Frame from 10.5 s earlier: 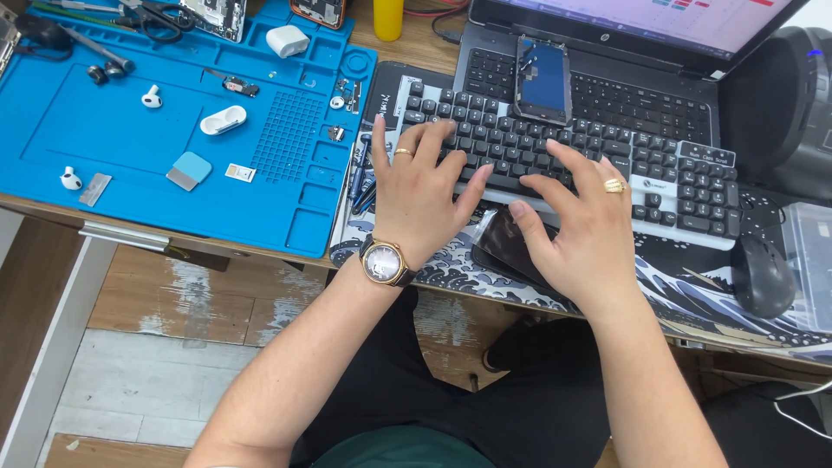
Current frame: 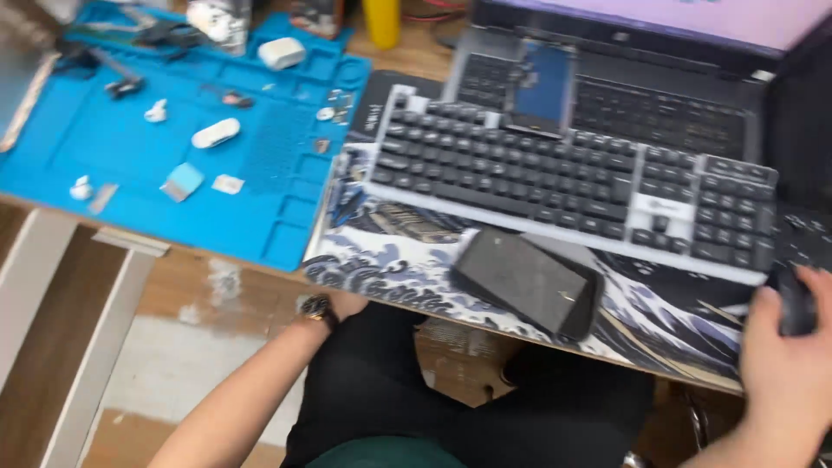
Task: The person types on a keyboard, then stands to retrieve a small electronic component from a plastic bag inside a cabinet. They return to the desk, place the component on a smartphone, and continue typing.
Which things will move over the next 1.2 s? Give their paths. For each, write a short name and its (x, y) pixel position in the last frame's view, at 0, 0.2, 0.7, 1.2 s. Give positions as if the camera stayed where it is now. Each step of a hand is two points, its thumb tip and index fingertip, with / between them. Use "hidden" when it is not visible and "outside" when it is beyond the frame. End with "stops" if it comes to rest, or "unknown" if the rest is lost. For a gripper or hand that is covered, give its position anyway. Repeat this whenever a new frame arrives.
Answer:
left hand: (380, 283)/(386, 258) (376, 295)/(377, 268) (386, 297)/(380, 266) (399, 321)/(382, 322)

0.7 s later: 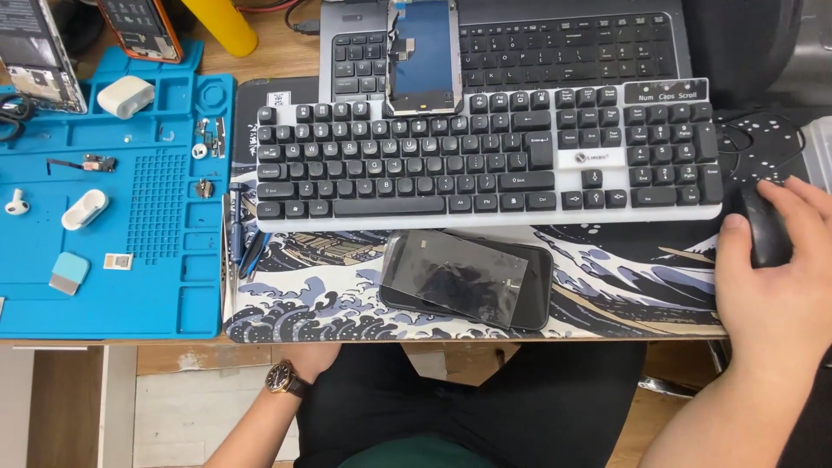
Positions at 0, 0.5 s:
left hand: (348, 311)/(334, 280) (370, 331)/(354, 335)

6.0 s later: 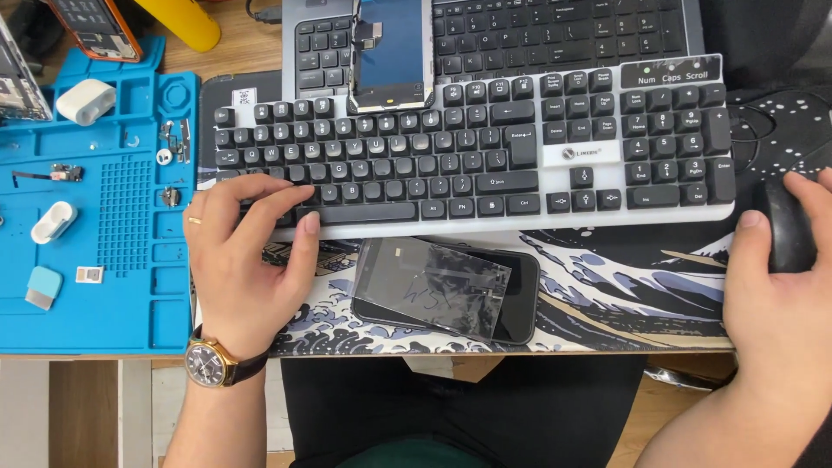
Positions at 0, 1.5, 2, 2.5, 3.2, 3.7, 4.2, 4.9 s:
left hand: (311, 213)/(310, 193) (302, 203)/(301, 196) (307, 201)/(310, 196) (302, 201)/(304, 197) (295, 206)/(285, 187) (300, 201)/(294, 180) (297, 203)/(291, 186) (289, 206)/(281, 193)

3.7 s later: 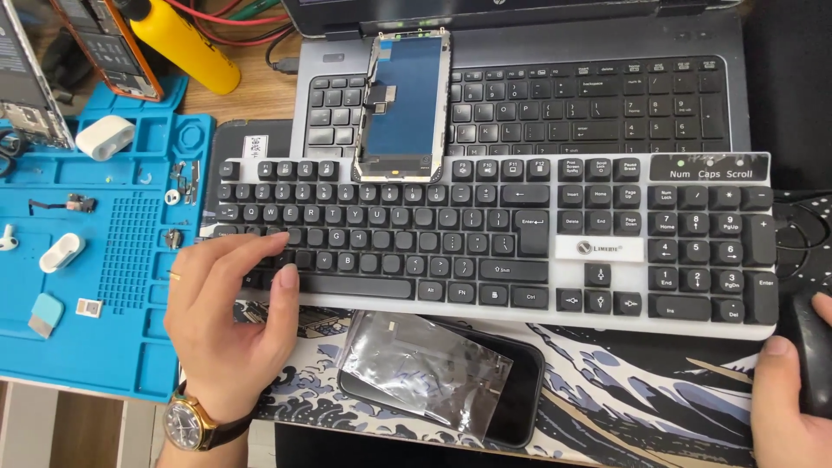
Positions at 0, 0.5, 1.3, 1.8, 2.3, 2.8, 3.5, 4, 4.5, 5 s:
left hand: (285, 264)/(281, 242) (282, 265)/(279, 246) (278, 262)/(272, 247) (277, 262)/(274, 247) (271, 271)/(278, 258) (277, 287)/(279, 262) (284, 289)/(292, 270) (288, 269)/(270, 237) (300, 269)/(274, 231) (306, 271)/(278, 227)

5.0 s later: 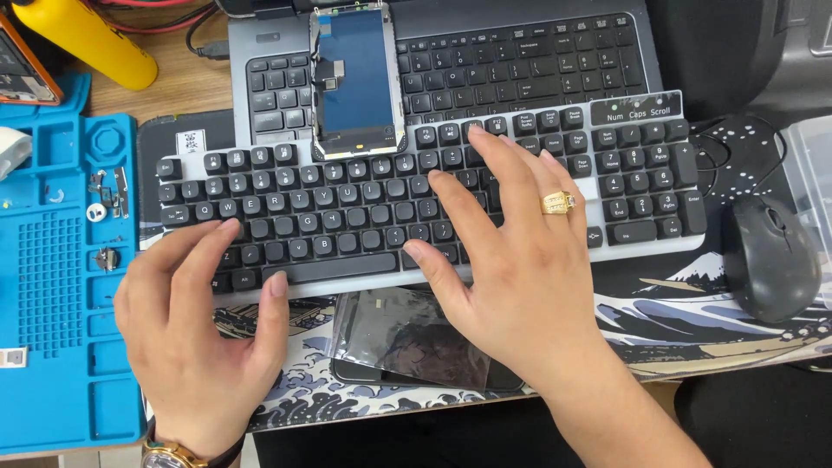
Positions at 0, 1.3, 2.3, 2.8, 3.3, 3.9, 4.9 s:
black computer mouse: (771, 257) (771, 257) (771, 257) (771, 257) (775, 275) (755, 276) (749, 274)
left hand: (275, 272)/(236, 230) (299, 298)/(230, 234) (310, 299)/(266, 263) (288, 296)/(265, 270) (296, 302)/(245, 252) (294, 287)/(252, 251) (286, 286)/(249, 255)
right hand: (412, 237)/(439, 181) (310, 322)/(339, 256) (418, 227)/(423, 226) (384, 259)/(417, 219) (748, 264)/(784, 230) (725, 264)/(745, 227) (715, 263)/(745, 227)

